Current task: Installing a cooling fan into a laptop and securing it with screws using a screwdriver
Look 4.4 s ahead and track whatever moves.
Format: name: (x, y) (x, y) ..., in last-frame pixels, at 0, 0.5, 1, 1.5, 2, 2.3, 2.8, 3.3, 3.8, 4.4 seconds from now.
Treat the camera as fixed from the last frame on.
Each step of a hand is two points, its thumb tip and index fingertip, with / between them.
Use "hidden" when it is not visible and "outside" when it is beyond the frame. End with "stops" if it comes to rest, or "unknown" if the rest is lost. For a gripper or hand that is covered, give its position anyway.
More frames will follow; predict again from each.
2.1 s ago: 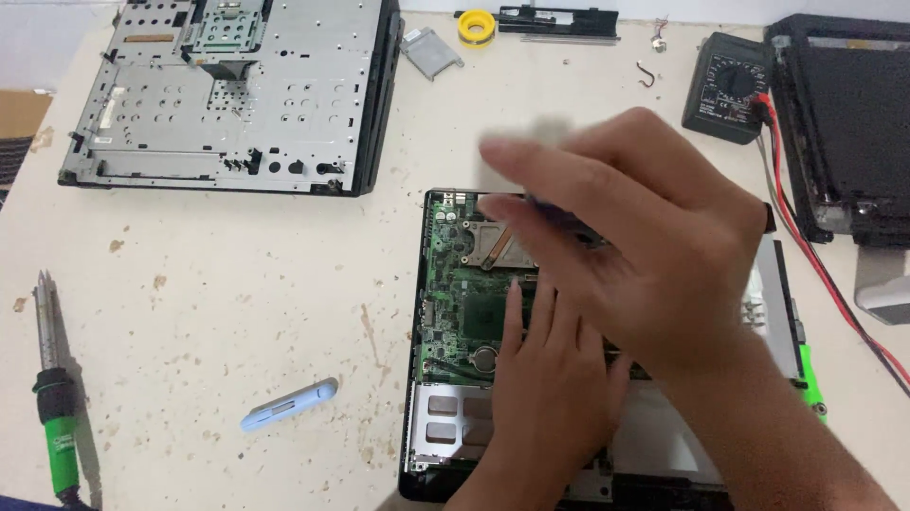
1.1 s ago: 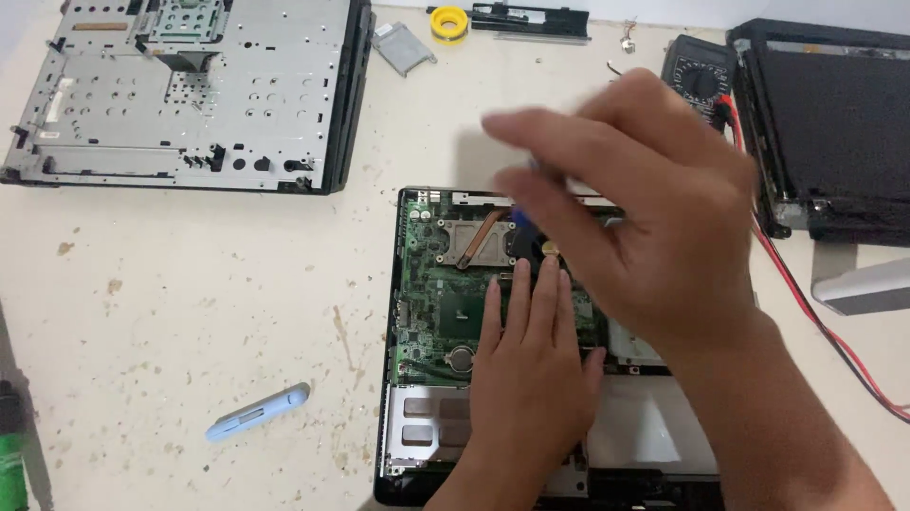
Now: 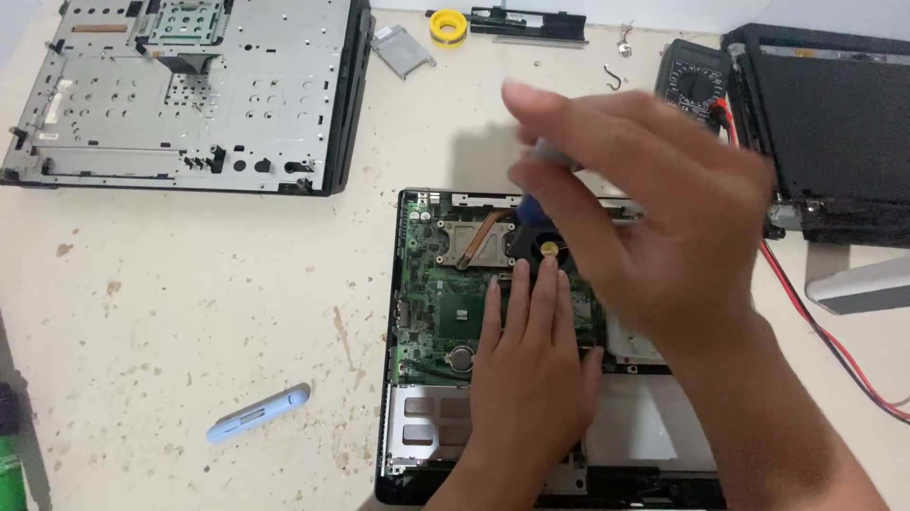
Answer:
blue-handled screwdriver: (532, 202) (524, 193) (541, 207) (508, 212) (573, 191) (544, 220) (546, 225) (544, 204) (543, 209) (874, 379)
left hand: (599, 351)/(561, 272) (597, 353)/(558, 272) (597, 355)/(557, 275) (599, 354)/(558, 273) (595, 352)/(558, 275) (593, 354)/(558, 275) (592, 351)/(555, 275) (592, 350)/(555, 274) (590, 354)/(553, 275) (451, 273)/(457, 249)
right hand: (521, 146)/(518, 98) (556, 158)/(508, 96) (521, 160)/(550, 124) (503, 181)/(502, 173) (586, 203)/(590, 105) (563, 225)/(542, 207) (547, 203)/(607, 193) (590, 179)/(572, 218) (554, 213)/(544, 209) (895, 331)/(886, 272)

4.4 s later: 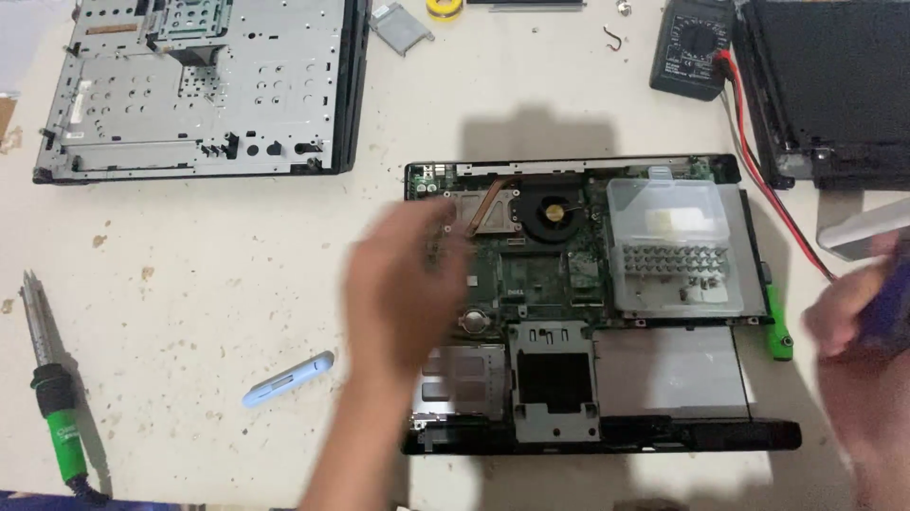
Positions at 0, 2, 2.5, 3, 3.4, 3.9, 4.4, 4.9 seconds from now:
blue-handled screwdriver: (882, 312) outside (901, 368) (886, 361) (887, 343) (865, 333) (879, 341) (898, 350)
left hand: (459, 238)/(463, 214) (380, 261)/(390, 251) (358, 259)/(366, 242) (381, 264)/(380, 251) (378, 255)/(374, 251) (375, 257)/(372, 255) (371, 238)/(372, 242) (645, 293)/(646, 287)
right hand: (902, 262)/(893, 206) outside unknown

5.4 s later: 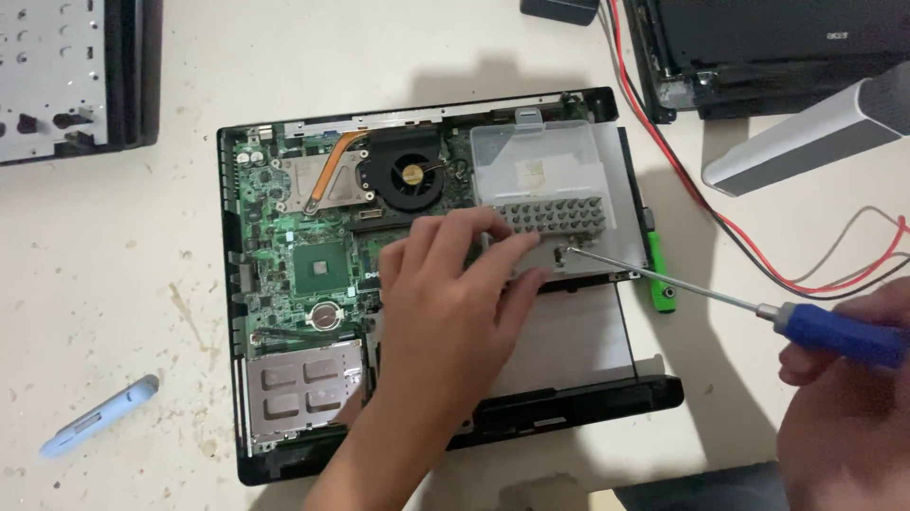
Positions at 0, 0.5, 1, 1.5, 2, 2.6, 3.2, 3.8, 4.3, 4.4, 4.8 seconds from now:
blue-handled screwdriver: (796, 321) (782, 326) (792, 323) (798, 329) (796, 329) (797, 322) (751, 205) (379, 32) hidden hidden hidden
small metal screw: (570, 248) (552, 258) (558, 255) (551, 262) (550, 268) (550, 267) (523, 209) (340, 178) hidden hidden hidden
left hand: (543, 270)/(531, 239) (546, 264)/(544, 255) (550, 267)/(541, 242) (535, 257)/(539, 267) (530, 258)/(532, 272) (520, 256)/(524, 252) (345, 256)/(312, 187) (329, 268)/(307, 197) (336, 272)/(307, 198) (338, 272)/(308, 197) (336, 259)/(302, 199)
right hand: (864, 369)/(845, 311) (859, 320)/(837, 320) (840, 340)/(828, 326) (882, 356)/(849, 319) (837, 317)/(807, 334) (873, 329)/(847, 318) (770, 226)/(761, 207) outside unknown

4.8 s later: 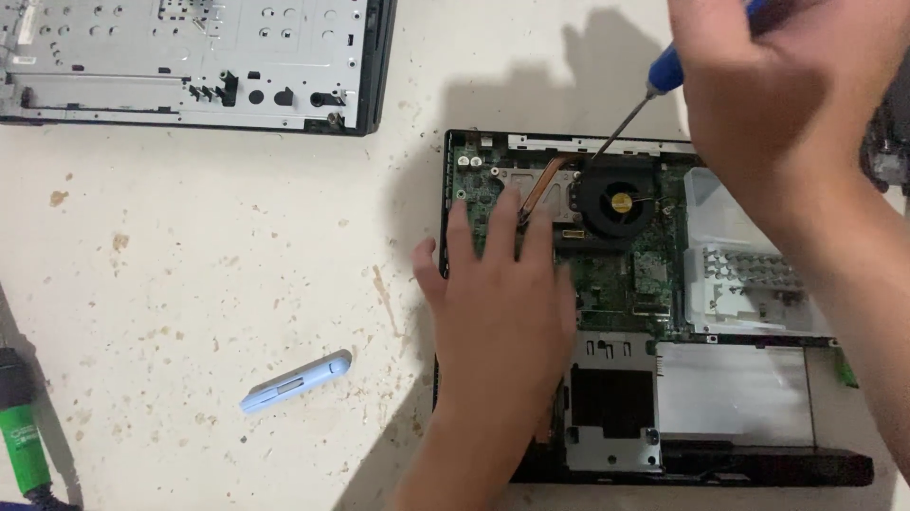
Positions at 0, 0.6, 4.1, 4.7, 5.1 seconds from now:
blue-handled screwdriver: hidden (785, 136) hidden (765, 125) (693, 102)
small metal screw: hidden (582, 229) (607, 237) (597, 198) (586, 181)
left hand: (558, 270)/(542, 208) (597, 233)/(591, 226) (622, 233)/(615, 220) (527, 276)/(553, 214) (531, 285)/(562, 207)

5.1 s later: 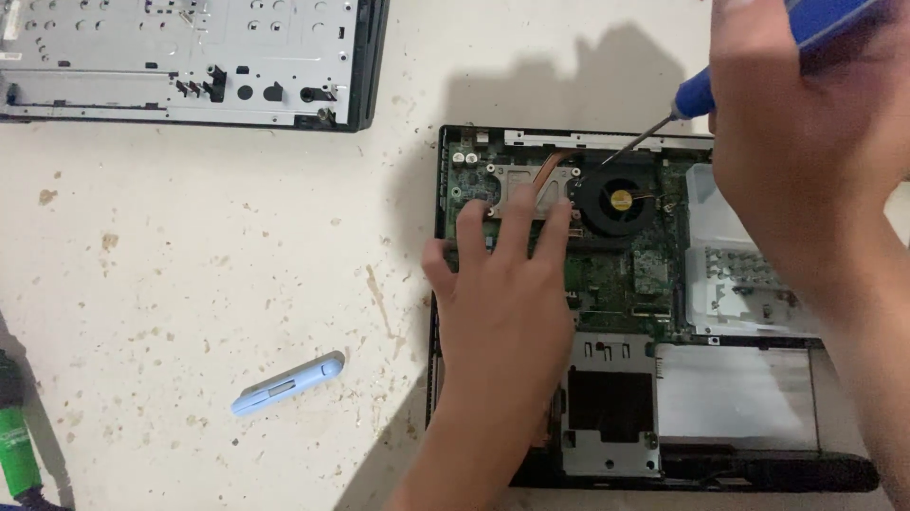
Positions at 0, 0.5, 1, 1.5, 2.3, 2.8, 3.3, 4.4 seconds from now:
blue-handled screwdriver: (697, 95) (682, 96) (671, 104) (662, 108) (637, 102) (644, 118) (658, 98) (658, 92)
right hand: outside/(787, 44) outside/(782, 45) outside/(750, 64) outside/(722, 53) (636, 41)/(671, 3) (702, 56)/outside (718, 26)/outside outside

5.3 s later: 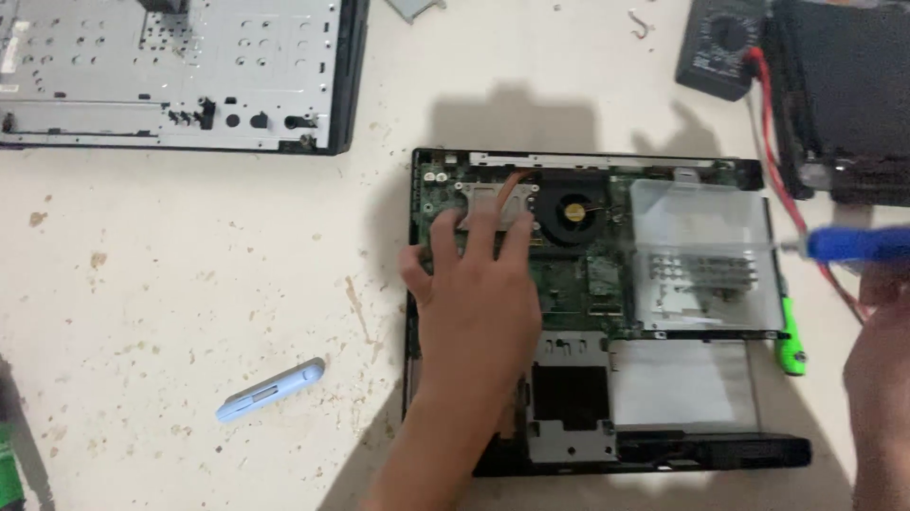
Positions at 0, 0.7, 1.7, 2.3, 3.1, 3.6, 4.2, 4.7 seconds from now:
blue-handled screwdriver: hidden (770, 249) (648, 133) (596, 125) (609, 137) (601, 146) (623, 133) (616, 140)
left hand: (510, 271)/(522, 222) (529, 274)/(539, 213) (525, 279)/(532, 218) (526, 280)/(530, 216) (530, 282)/(532, 218) stops

